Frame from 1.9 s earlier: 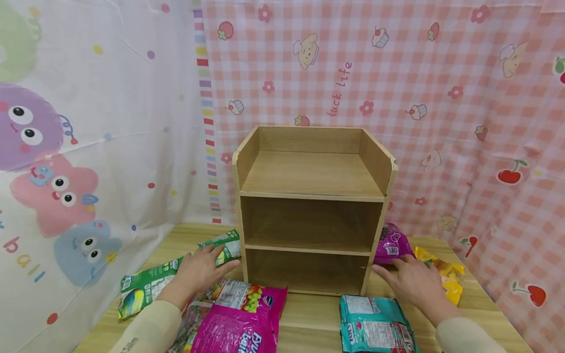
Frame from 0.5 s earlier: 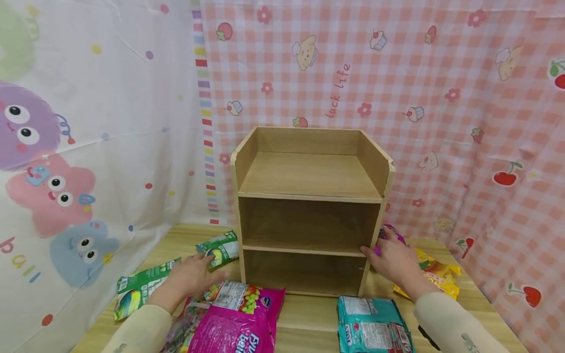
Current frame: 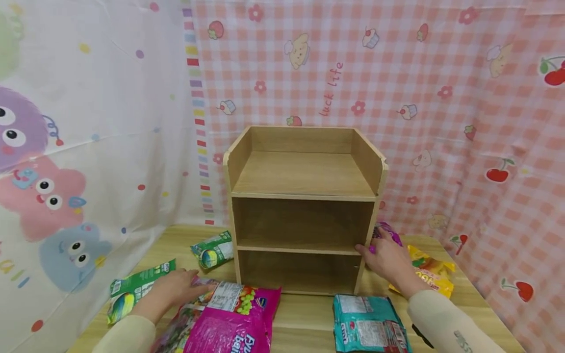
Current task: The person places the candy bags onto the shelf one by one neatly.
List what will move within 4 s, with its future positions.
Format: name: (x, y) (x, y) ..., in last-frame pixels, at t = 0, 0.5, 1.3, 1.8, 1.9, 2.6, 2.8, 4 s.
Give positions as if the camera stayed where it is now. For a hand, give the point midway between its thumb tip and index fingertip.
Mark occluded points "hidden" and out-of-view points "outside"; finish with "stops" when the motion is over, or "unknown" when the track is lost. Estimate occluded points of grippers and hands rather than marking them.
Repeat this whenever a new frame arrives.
large pink fruit candy bag: (224, 322) (224, 322) (224, 319) (223, 318) (222, 317) (184, 288) (188, 291) (205, 307)
left hand: (208, 276) (196, 296) unknown

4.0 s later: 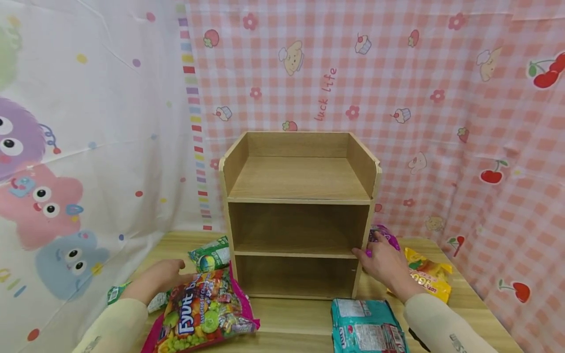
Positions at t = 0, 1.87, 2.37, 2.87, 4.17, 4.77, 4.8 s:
large pink fruit candy bag: (202, 312) (192, 297) (188, 297) (188, 296) (186, 295) (175, 291) (176, 289)
left hand: (195, 268) (182, 262) (169, 268) (159, 300) (173, 290) (167, 259) (168, 258)

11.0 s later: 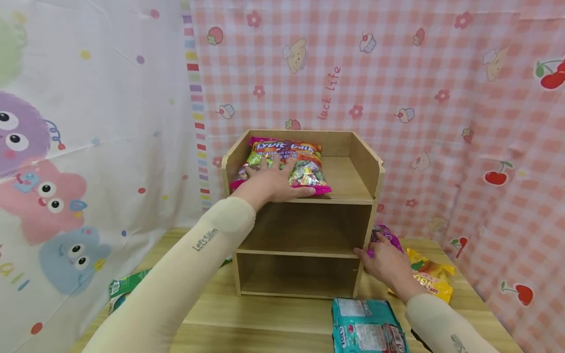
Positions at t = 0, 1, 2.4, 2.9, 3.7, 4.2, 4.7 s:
left hand: (303, 173) (287, 174) (254, 158) (225, 167) (226, 216) (237, 232) (235, 238)

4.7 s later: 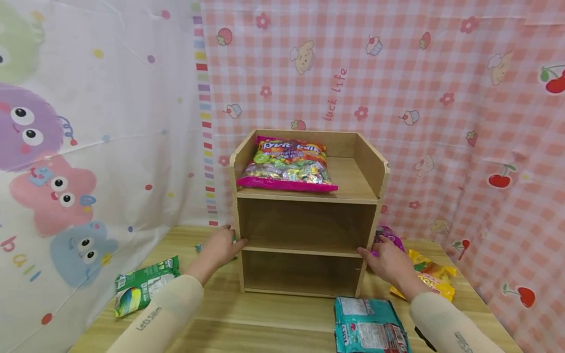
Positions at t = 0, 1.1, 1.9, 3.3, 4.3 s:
teal mint candy bag: (371, 328) (371, 328) (370, 325) (358, 325) (373, 324)
right hand: (359, 247) (359, 250) (356, 310) (370, 283) (366, 306)

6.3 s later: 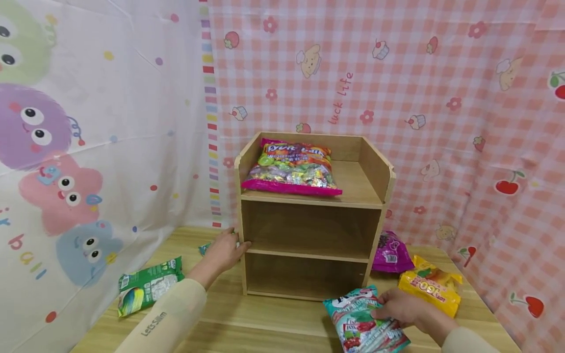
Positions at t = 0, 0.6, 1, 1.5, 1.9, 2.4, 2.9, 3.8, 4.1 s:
teal mint candy bag: hidden (341, 278) (340, 237) (348, 168) (349, 147) (346, 172) (344, 170) (341, 169) (339, 168)

